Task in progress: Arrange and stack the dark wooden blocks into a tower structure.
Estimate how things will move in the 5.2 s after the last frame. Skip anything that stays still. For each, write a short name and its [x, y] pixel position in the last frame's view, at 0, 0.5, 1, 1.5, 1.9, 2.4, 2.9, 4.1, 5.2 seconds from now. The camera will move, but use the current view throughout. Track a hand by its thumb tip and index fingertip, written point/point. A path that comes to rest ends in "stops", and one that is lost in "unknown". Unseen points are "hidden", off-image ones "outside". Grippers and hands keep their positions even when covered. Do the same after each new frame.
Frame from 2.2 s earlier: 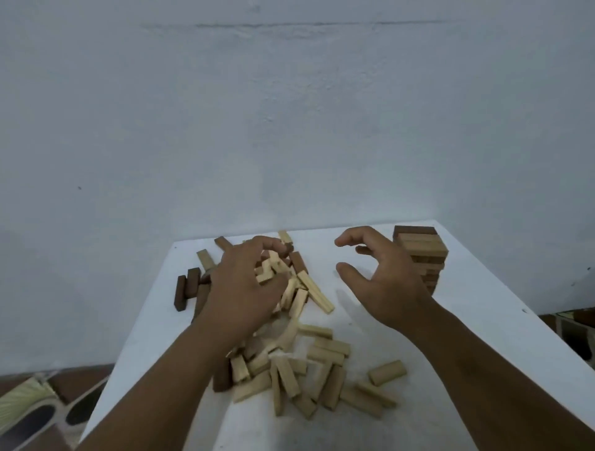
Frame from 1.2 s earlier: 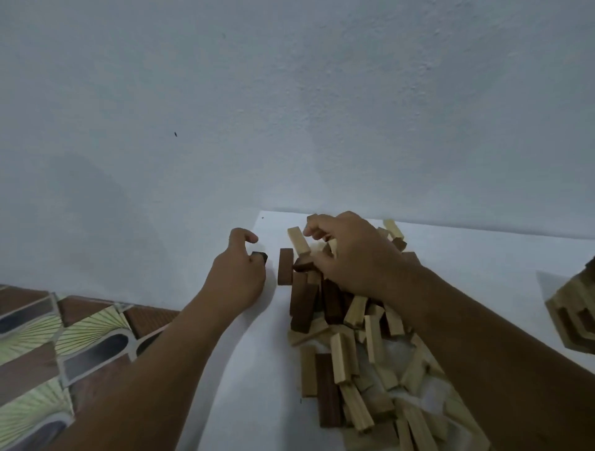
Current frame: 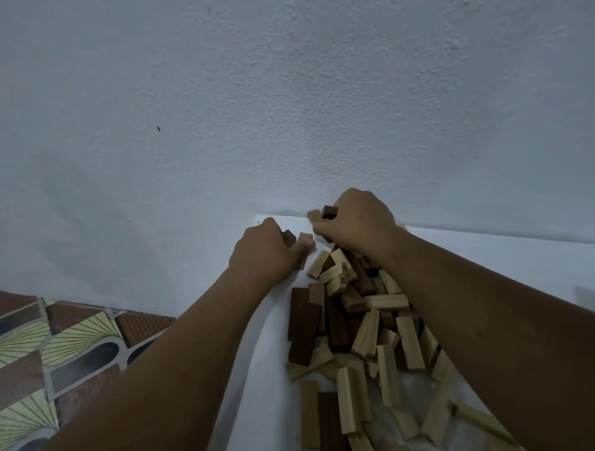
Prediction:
dark brown wooden block: [288, 238] [303, 237] [421, 347] outside outside outside outside outside outside
tan wooden block: [305, 245] [314, 244] [462, 373] outside outside outside outside outside outside
dark brown wooden block: [330, 213] [437, 228] [526, 390] outside outside outside outside outside outside
reddish-brown wooden block: [316, 219] [404, 225] [482, 372] [503, 401] stops
left hand: [310, 236]/[286, 248] [316, 235]/[291, 250] [476, 366]/[411, 363] outside outside outside/[578, 381] outside outside outside
right hand: [313, 217]/[336, 225] [407, 230]/[439, 257] [485, 388]/[515, 403] outside outside outside outside outside outside

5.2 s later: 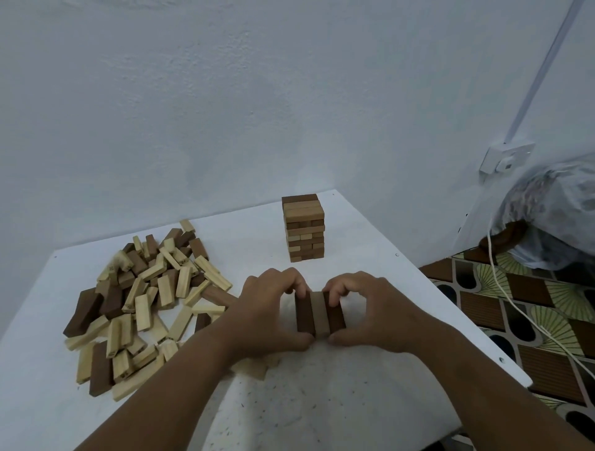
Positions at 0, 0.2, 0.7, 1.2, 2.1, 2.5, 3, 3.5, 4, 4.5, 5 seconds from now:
dark brown wooden block: [305, 314] [299, 284] [287, 197] [290, 201] stops
tan wooden block: [320, 314] [315, 283] [301, 195] [302, 199] stops
dark brown wooden block: [335, 312] [331, 280] [316, 194] [315, 198] stops
medium brown wooden block: [152, 245] [152, 245] [152, 245] [152, 245] [152, 245] [152, 245] [152, 245] [152, 245] [152, 245] [150, 241] [107, 221]
tan wooden block: [171, 238] [171, 238] [171, 238] [171, 238] [171, 238] [171, 238] [171, 238] [171, 238] [171, 238] [171, 238] [188, 233]
left hand: [316, 337]/[306, 301] [311, 309]/[300, 265] [299, 215]/[283, 177] [301, 213]/[288, 180] [285, 217]/[278, 175] [299, 217]/[283, 166] [302, 213]/[284, 162] [220, 209]/[216, 183] [118, 239]/[121, 235] [160, 236]/[148, 249] [105, 205]/[106, 207]
right hand: [324, 339]/[331, 307] [324, 308]/[330, 273] [311, 214]/[315, 185] [310, 212]/[308, 185] [319, 213]/[315, 183] [311, 211]/[305, 176] [309, 212]/[302, 180] [247, 190]/[244, 174] [184, 231]/[170, 232] [184, 223]/[166, 223] [170, 237]/[161, 240]

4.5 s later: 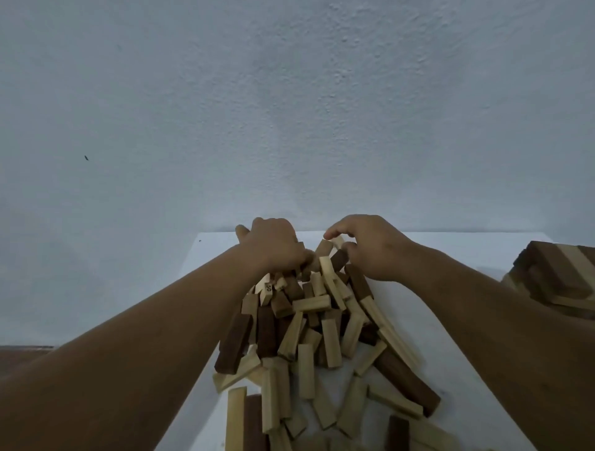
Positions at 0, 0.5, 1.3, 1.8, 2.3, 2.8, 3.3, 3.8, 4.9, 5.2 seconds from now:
medium brown wooden block: [301, 253] [271, 223] [373, 286] [488, 356] [528, 408] outside outside outside outside outside
tan wooden block: [323, 251] [350, 255] [408, 263] [564, 439] outside outside outside outside outside outside
dark brown wooden block: [339, 259] [339, 259] [351, 252] [502, 385] outside outside outside outside outside outside
left hand: [312, 250]/[294, 260] [272, 203]/[270, 204] [352, 258]/[347, 248] [523, 380]/[515, 357] outside outside outside outside outside outside
right hand: [346, 242]/[324, 236] [325, 253]/[312, 254] [411, 274]/[417, 263] [560, 418]/[576, 422] outside outside outside outside outside outside

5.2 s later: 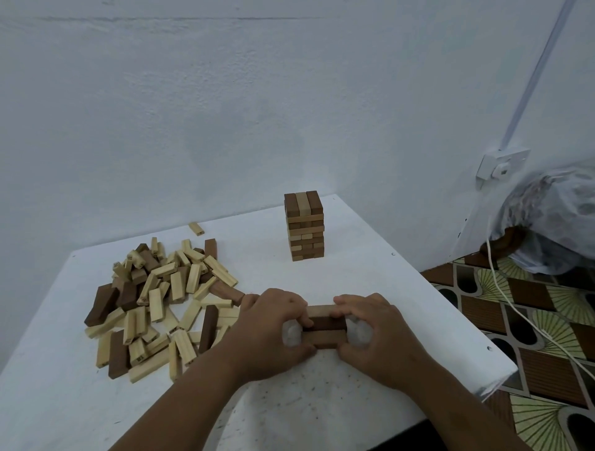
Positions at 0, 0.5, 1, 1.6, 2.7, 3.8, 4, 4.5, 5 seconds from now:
dark brown wooden block: [208, 328] [208, 328] [208, 328] [208, 328] [208, 328] [208, 328] [208, 328] [208, 328] [207, 340]
medium brown wooden block: [324, 338] [325, 339] [325, 328] [307, 208] [305, 202] stops
tan wooden block: [324, 311] [323, 311] [322, 302] [303, 190] stops
dark brown wooden block: [324, 324] [325, 324] [324, 314] [305, 198] stops
left hand: [317, 344]/[308, 327] [309, 346]/[309, 326] [311, 340]/[312, 316] [291, 218]/[282, 192] [267, 181]/[270, 185] [275, 188]/[284, 198] [275, 187]/[284, 195] [253, 202]/[258, 197] [212, 300]/[189, 318]
right hand: [337, 344]/[329, 310] [343, 346]/[332, 312] [345, 337]/[332, 304] [328, 213]/[323, 186] [335, 173]/[318, 175] [334, 178]/[314, 178] [333, 179]/[318, 179] [297, 179]/[297, 164] [236, 296]/[232, 284]

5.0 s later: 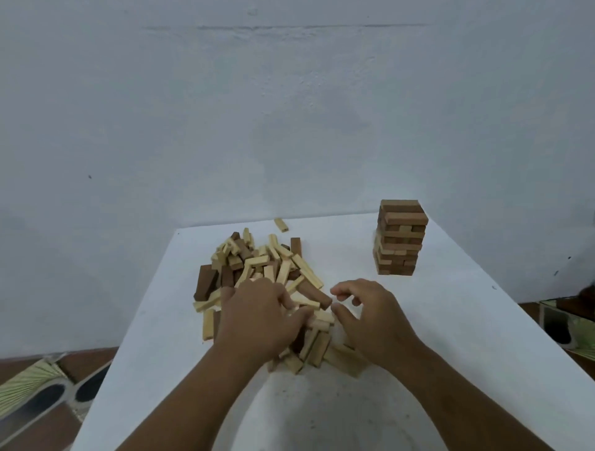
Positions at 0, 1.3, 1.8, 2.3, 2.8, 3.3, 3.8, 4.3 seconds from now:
dark brown wooden block: [299, 338] [191, 287] [282, 305] [400, 349] [418, 359] [403, 329] [404, 350] [412, 352]
reddish-brown wooden block: [314, 294] [310, 291] [377, 315] [445, 358] stops
dark brown wooden block: [205, 285] [205, 279] [307, 294] [405, 341] [427, 347] [425, 354] stops
left hand: [313, 303]/[289, 314] [206, 287]/[188, 301] [306, 305]/[286, 322] [427, 357]/[393, 354] [445, 370]/[407, 370] [409, 331]/[401, 316] [393, 334]/[405, 325] [411, 375]/[411, 338]
right hand: [331, 302]/[327, 290] [315, 297]/[310, 280] [371, 298]/[381, 305] [441, 359]/[451, 357] [441, 363]/[443, 353] [444, 363]/[447, 356] [449, 364]/[442, 360] [435, 384]/[444, 360]

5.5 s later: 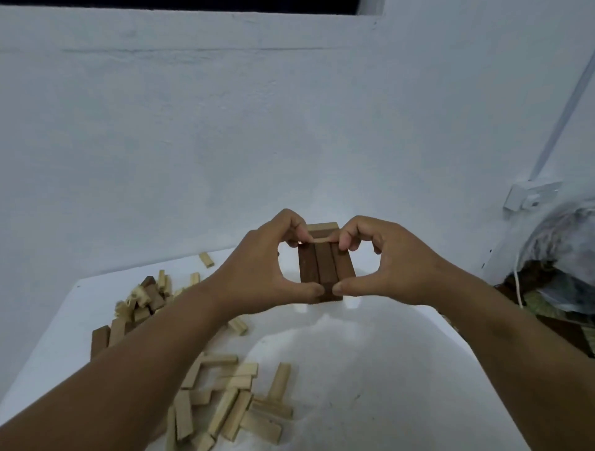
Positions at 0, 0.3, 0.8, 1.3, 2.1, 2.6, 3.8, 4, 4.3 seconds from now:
dark brown wooden block: [309, 267] [308, 229] stops
reddish-brown wooden block: [343, 265] [337, 226] stops
dark brown wooden block: [326, 266] [323, 227] stops
brown wooden block: hidden hidden hidden hidden hidden hidden [198, 308] [218, 284] [230, 267]
left hand: [320, 290]/[306, 241] [321, 246]/[306, 205] [318, 243]/[308, 203] [322, 245]/[310, 195] [188, 286]/[188, 282] [160, 309]/[173, 292] [186, 326]/[168, 319] [186, 325]/[184, 330] [176, 286]/[173, 286]
right hand: [336, 290]/[344, 253] [331, 246]/[337, 214] [329, 242]/[330, 213] [329, 245]/[325, 214] [233, 280]/[230, 268] [219, 309]/[210, 304] [196, 319]/[202, 306] [214, 292]/[210, 278] [222, 274]/[223, 267]

